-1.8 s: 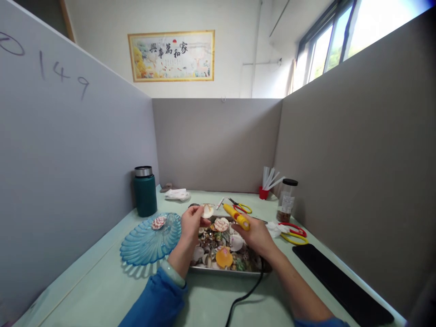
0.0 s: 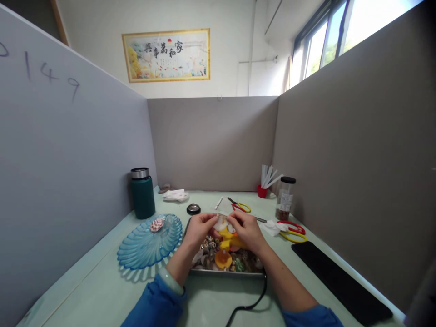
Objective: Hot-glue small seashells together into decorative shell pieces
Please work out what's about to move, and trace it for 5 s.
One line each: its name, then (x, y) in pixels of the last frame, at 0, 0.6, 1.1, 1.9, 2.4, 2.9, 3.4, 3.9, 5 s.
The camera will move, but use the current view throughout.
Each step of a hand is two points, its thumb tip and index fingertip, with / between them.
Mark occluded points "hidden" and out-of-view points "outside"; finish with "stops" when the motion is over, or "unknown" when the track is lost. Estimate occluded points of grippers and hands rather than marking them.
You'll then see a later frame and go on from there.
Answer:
left hand: (221, 217)/(221, 218) (217, 211)/(216, 217) (216, 213)/(217, 220) (218, 213)/(219, 218) (218, 213)/(219, 219) (218, 212)/(220, 217) (158, 158)/(152, 160) (153, 168)/(148, 170) (230, 212)/(229, 211)
right hand: (229, 217)/(230, 225) (228, 217)/(228, 221) (229, 217)/(226, 222) (228, 218)/(226, 223) (225, 222)/(226, 225) (225, 223)/(230, 232) (228, 222)/(233, 234) (227, 227)/(232, 238) (230, 215)/(234, 229)

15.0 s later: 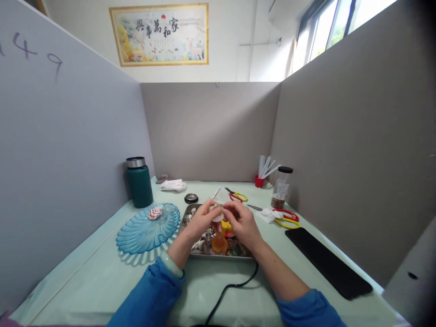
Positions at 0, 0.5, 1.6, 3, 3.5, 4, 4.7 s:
left hand: (223, 208)/(221, 211) (223, 208)/(222, 211) (222, 205)/(222, 204) (217, 203)/(218, 204) (222, 208)/(226, 208) (221, 208)/(220, 207) (220, 205)/(222, 202)

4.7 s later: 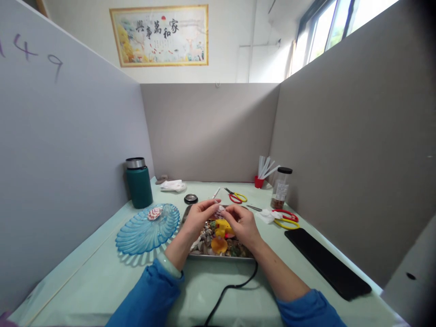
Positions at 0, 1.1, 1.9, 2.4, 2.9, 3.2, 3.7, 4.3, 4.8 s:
white shell with dark red speckles: (221, 211) (222, 212) (220, 215) (218, 216) (216, 218) (218, 214) (216, 217) (203, 205) (155, 213)
left hand: (220, 205)/(221, 203) (222, 208)/(227, 206) (223, 206)/(223, 211) (221, 206)/(221, 213) (220, 206)/(219, 213) (217, 205)/(223, 211) (213, 213)/(218, 211) (207, 213)/(204, 204) (162, 210)/(150, 211)
right hand: (223, 211)/(226, 217) (226, 211)/(225, 210) (227, 209)/(224, 210) (225, 210)/(225, 215) (224, 211)/(225, 217) (228, 208)/(226, 212) (226, 210)/(223, 213) (229, 207)/(225, 206) (229, 207)/(225, 209)

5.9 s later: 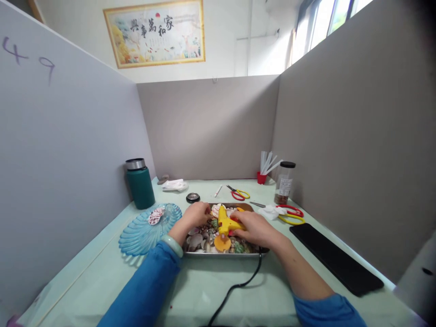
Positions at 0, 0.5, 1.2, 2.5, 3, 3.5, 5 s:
yellow hot glue gun: (228, 223) (243, 196) (250, 195) (251, 195) (251, 195) (250, 195) (248, 196)
pink striped scallop shell: (216, 211) (216, 211) (223, 213) (215, 226) (215, 226) (215, 226) hidden
left hand: (212, 217)/(211, 215) (215, 213)/(213, 209) (221, 212)/(219, 210) (217, 210)/(215, 210) (217, 214)/(217, 207) (224, 212)/(223, 209) (232, 218)/(227, 224)
right hand: (234, 232)/(230, 221) (238, 204)/(237, 201) (239, 201)/(238, 200) (237, 202)/(236, 200) (238, 202)/(236, 200) (237, 203)/(236, 200) (236, 206)/(238, 201)

